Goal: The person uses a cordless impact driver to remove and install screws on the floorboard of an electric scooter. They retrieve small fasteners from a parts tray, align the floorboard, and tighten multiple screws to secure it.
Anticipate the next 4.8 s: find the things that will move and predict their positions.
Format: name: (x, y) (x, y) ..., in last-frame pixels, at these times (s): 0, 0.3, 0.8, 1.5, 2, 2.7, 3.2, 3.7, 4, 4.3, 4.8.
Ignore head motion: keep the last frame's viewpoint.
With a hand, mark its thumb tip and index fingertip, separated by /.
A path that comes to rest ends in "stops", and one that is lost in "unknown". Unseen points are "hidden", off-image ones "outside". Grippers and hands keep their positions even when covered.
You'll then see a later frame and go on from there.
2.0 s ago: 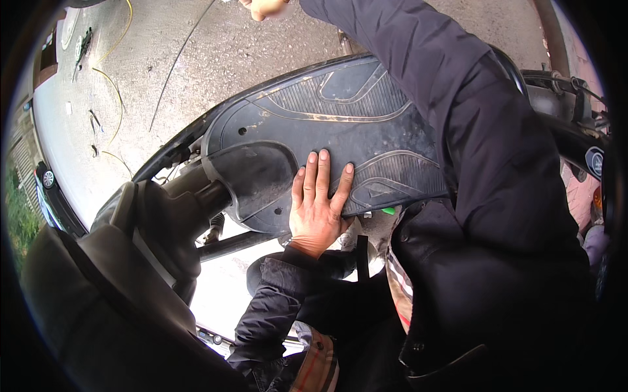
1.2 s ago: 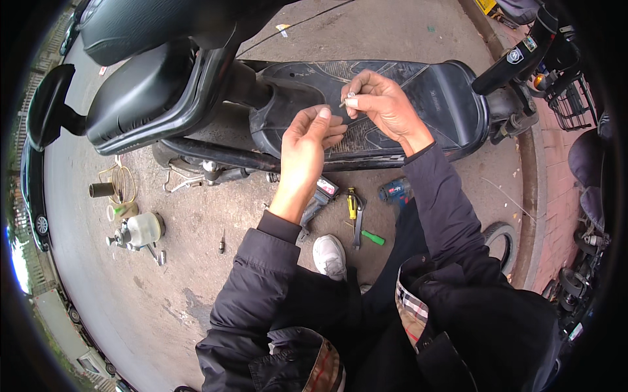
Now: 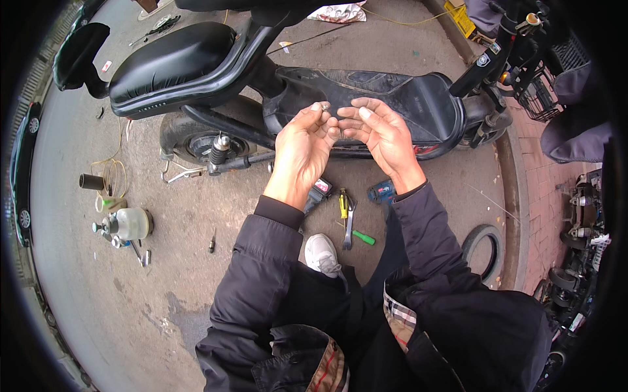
small silver bolt: (341, 108) (338, 107) (344, 112) (368, 114) (371, 110) (374, 106) (377, 108) (378, 111) (377, 110) (378, 104) (377, 111)
small silver bolt: (324, 107) (333, 109) (339, 113) (329, 112) (336, 112) stops
left hand: (313, 107)/(324, 105) (325, 110)/(333, 110) (331, 110)/(342, 108) (320, 110)/(333, 103) (326, 109)/(336, 101) (336, 111)/(343, 101) (339, 113)/(346, 101) (339, 113)/(347, 101) (340, 113)/(347, 101) (335, 109)/(344, 97) (331, 110)/(341, 100)
right hand: (368, 110)/(354, 104) (351, 108)/(341, 101) (353, 111)/(345, 102) (377, 110)/(358, 97) (380, 108)/(368, 96) (382, 108)/(374, 98) (379, 112)/(374, 93) (379, 114)/(375, 102) (378, 115)/(375, 101) (379, 111)/(374, 96) (392, 111)/(373, 99)

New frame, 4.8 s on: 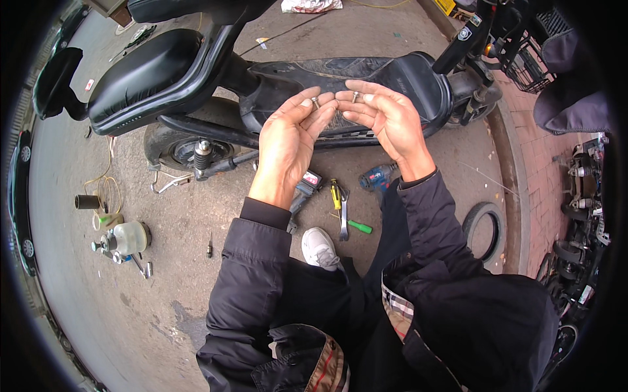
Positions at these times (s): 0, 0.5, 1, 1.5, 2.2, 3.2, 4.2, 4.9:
small silver bolt: (355, 96) (353, 97) (350, 98) (351, 99) (347, 98) (344, 103) (286, 118) (284, 119)
small silver bolt: (316, 101) (317, 102) (322, 102) (328, 103) (331, 101) (334, 106) hidden hidden
left hand: (305, 101)/(316, 90) (308, 102)/(317, 91) (310, 99)/(320, 94) (318, 104)/(321, 97) (323, 106)/(327, 100) (323, 108)/(333, 105) (320, 179)/(321, 180) (323, 178)/(324, 178)
right hand: (370, 95)/(349, 84) (360, 93)/(348, 88) (360, 95)/(346, 90) (360, 97)/(346, 87) (357, 97)/(345, 89) (344, 110)/(339, 98) (290, 118)/(287, 114) (288, 118)/(288, 115)

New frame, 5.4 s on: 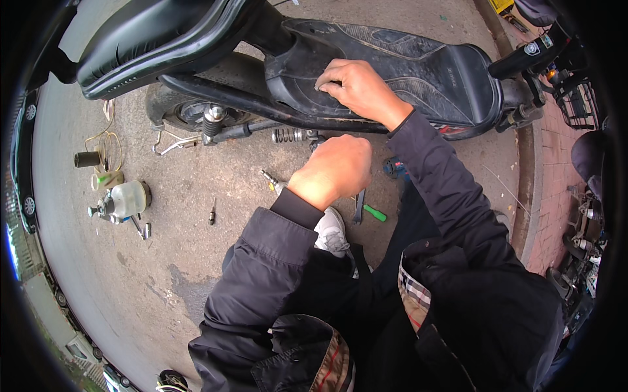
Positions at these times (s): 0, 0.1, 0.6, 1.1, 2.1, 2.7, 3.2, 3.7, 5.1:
blue cordless drill with screwdriver bit: (394, 168) (394, 168) (394, 168) (394, 168) (400, 161) (389, 185) (377, 212) (385, 179) (374, 192)
worn blue-grey impact driver with socket: (280, 187) (280, 187) (280, 187) (280, 187) (280, 187) (280, 187) (280, 187) (300, 190) (403, 99)
left hand: (356, 167)/(354, 165) (356, 168)/(354, 165) (356, 167)/(355, 165) (358, 168)/(356, 164) (294, 59)/(294, 54) (278, 133)/(284, 133) (297, 197)/(298, 208) (298, 187)/(291, 198) (270, 92)/(260, 90)
right hand: (326, 86)/(322, 85) (326, 87)/(323, 86) (326, 86)/(327, 85) (325, 84)/(326, 81) (393, 178)/(413, 168) (379, 208)/(383, 202) (375, 232)/(380, 211) (394, 196)/(398, 177) (390, 114)/(396, 110)

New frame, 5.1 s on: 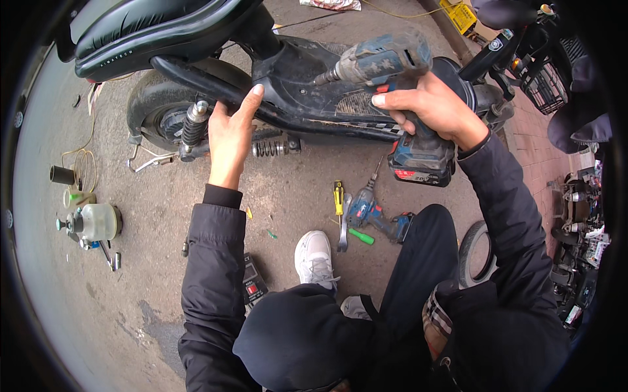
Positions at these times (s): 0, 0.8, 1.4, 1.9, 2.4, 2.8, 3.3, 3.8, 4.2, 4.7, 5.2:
worn blue-grey impact driver with socket: (392, 73) (346, 41) (332, 43) stops
right hand: (379, 100)/(383, 100) (352, 73)/(365, 79) (351, 69)/(358, 71) (352, 70)/(359, 70) (349, 69)/(369, 70) (350, 70)/(369, 69) (351, 70)/(372, 69) (351, 69)/(371, 68) (352, 67)/(372, 67) (352, 69)/(373, 68) (353, 67)/(378, 66)

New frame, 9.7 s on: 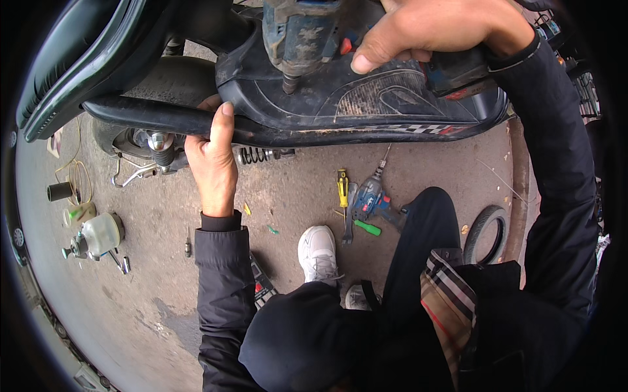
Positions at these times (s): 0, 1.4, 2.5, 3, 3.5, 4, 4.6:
worn blue-grey impact driver with socket: (309, 31) (461, 119) (374, 43) (304, 23) (308, 23) (300, 27) (300, 27)
left hand: (225, 103)/(226, 98) (223, 108)/(209, 84) (231, 107)/(213, 79) stops
right hand: (363, 54)/(393, 47) (446, 159)/(440, 128) (377, 98)/(374, 73) (351, 58)/(406, 47) (355, 58)/(415, 53) (353, 60)/(390, 50) (350, 58)/(388, 50)

